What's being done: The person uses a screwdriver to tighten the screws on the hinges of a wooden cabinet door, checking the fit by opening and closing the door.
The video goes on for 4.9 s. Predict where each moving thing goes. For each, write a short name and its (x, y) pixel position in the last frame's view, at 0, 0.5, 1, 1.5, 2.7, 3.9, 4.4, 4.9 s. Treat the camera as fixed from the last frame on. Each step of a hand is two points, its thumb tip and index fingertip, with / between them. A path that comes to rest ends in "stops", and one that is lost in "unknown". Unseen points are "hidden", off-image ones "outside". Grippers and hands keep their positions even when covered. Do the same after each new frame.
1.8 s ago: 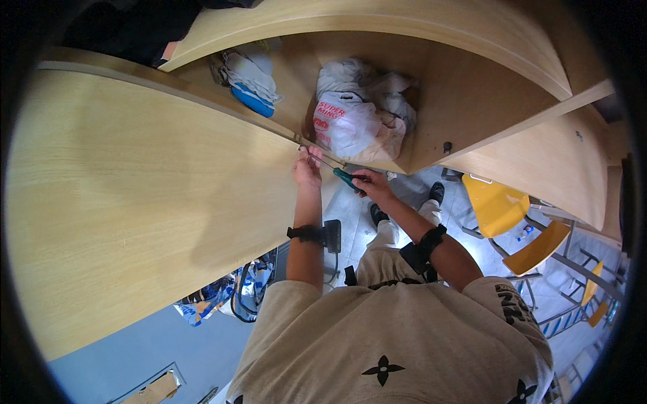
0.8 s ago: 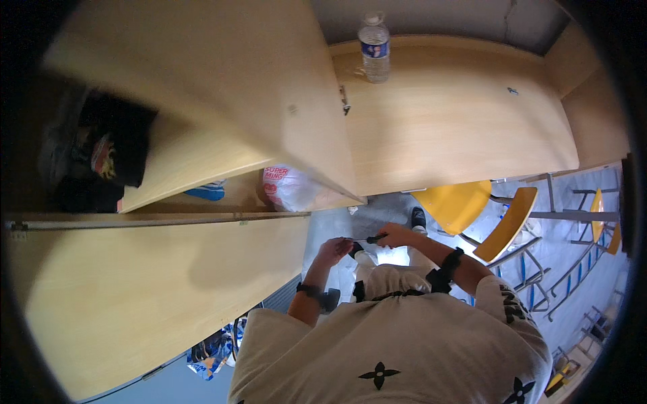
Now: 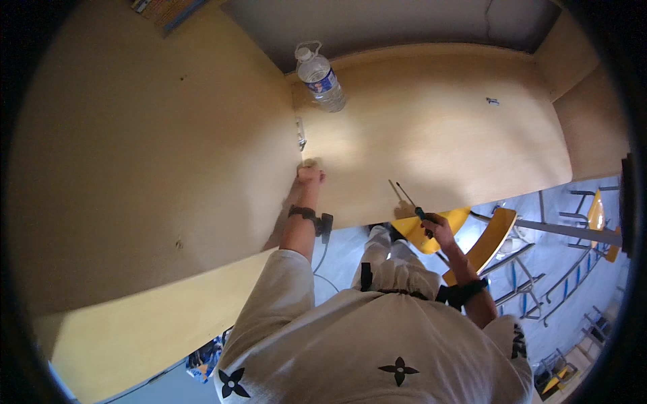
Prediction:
green-handled screwdriver: (418, 210) (393, 171) (339, 157) stops
left hand: (316, 159)/(317, 165) (324, 167)/(327, 170) (339, 181)/(338, 183) (337, 171)/(333, 177) (406, 281)/(406, 278) (386, 279)/(385, 277) stops
right hand: (424, 221)/(421, 221) (397, 187)/(398, 176) (416, 226)/(414, 225) (424, 276)/(422, 275) (404, 344)/(402, 343) stops

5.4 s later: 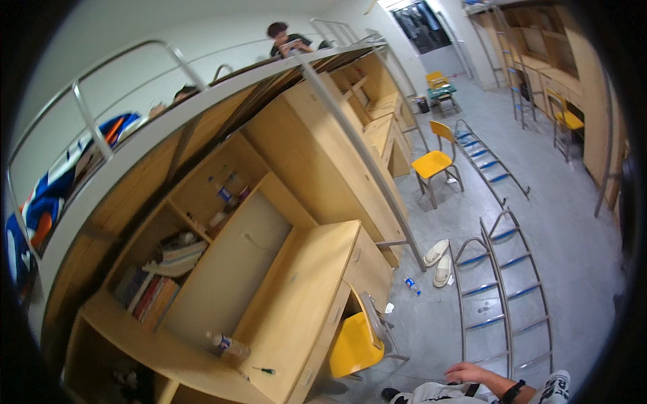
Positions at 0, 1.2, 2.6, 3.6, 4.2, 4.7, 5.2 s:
green-handled screwdriver: (265, 370) (265, 370) (265, 370) (265, 370) (268, 368) (270, 363) (250, 335)
left hand: (393, 393)/(396, 393) outside outside outside outside outside outside
right hand: (450, 377)/(447, 376) outside outside outside (277, 369)/(271, 366) (279, 366)/(271, 354) (261, 342)/(261, 339)

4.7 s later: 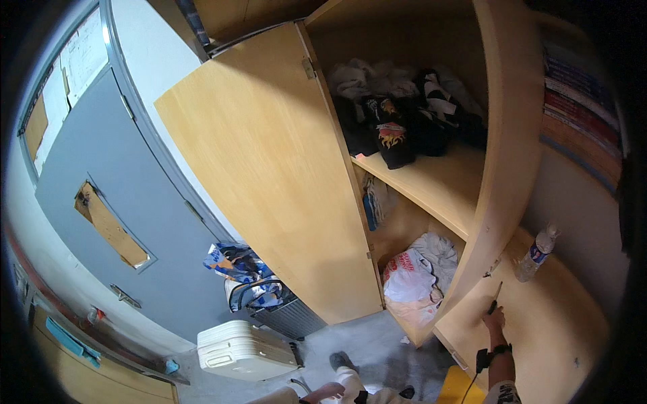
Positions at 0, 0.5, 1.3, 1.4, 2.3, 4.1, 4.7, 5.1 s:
green-handled screwdriver: (494, 303) (529, 323) (327, 77) (329, 82) (335, 77) (367, 234) (393, 230) (430, 236)
left hand: (338, 390)/(343, 390) (349, 340)/(353, 340) (323, 77)/(333, 64) (320, 75)/(328, 62) (321, 69)/(327, 61) (367, 209)/(378, 209) (424, 261)/(432, 264) (448, 257)/(459, 261)
right hand: (488, 313)/(506, 304) (517, 333)/(522, 331) (332, 92)/(341, 69) (337, 94)/(343, 71) (338, 91)/(341, 71) (398, 259)/(389, 255) (416, 264)/(425, 233) (475, 272)/(464, 286)

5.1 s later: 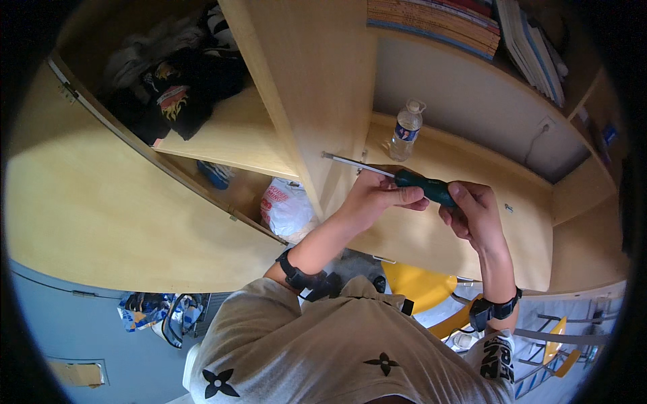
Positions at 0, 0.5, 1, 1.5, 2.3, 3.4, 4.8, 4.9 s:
right hand: (454, 184)/(445, 201) (449, 205)/(454, 202) (455, 192)/(454, 179) (447, 188)/(437, 201) (439, 193)/(450, 185) (450, 191)/(444, 207) (449, 195)/(450, 192) (451, 196)/(457, 184)

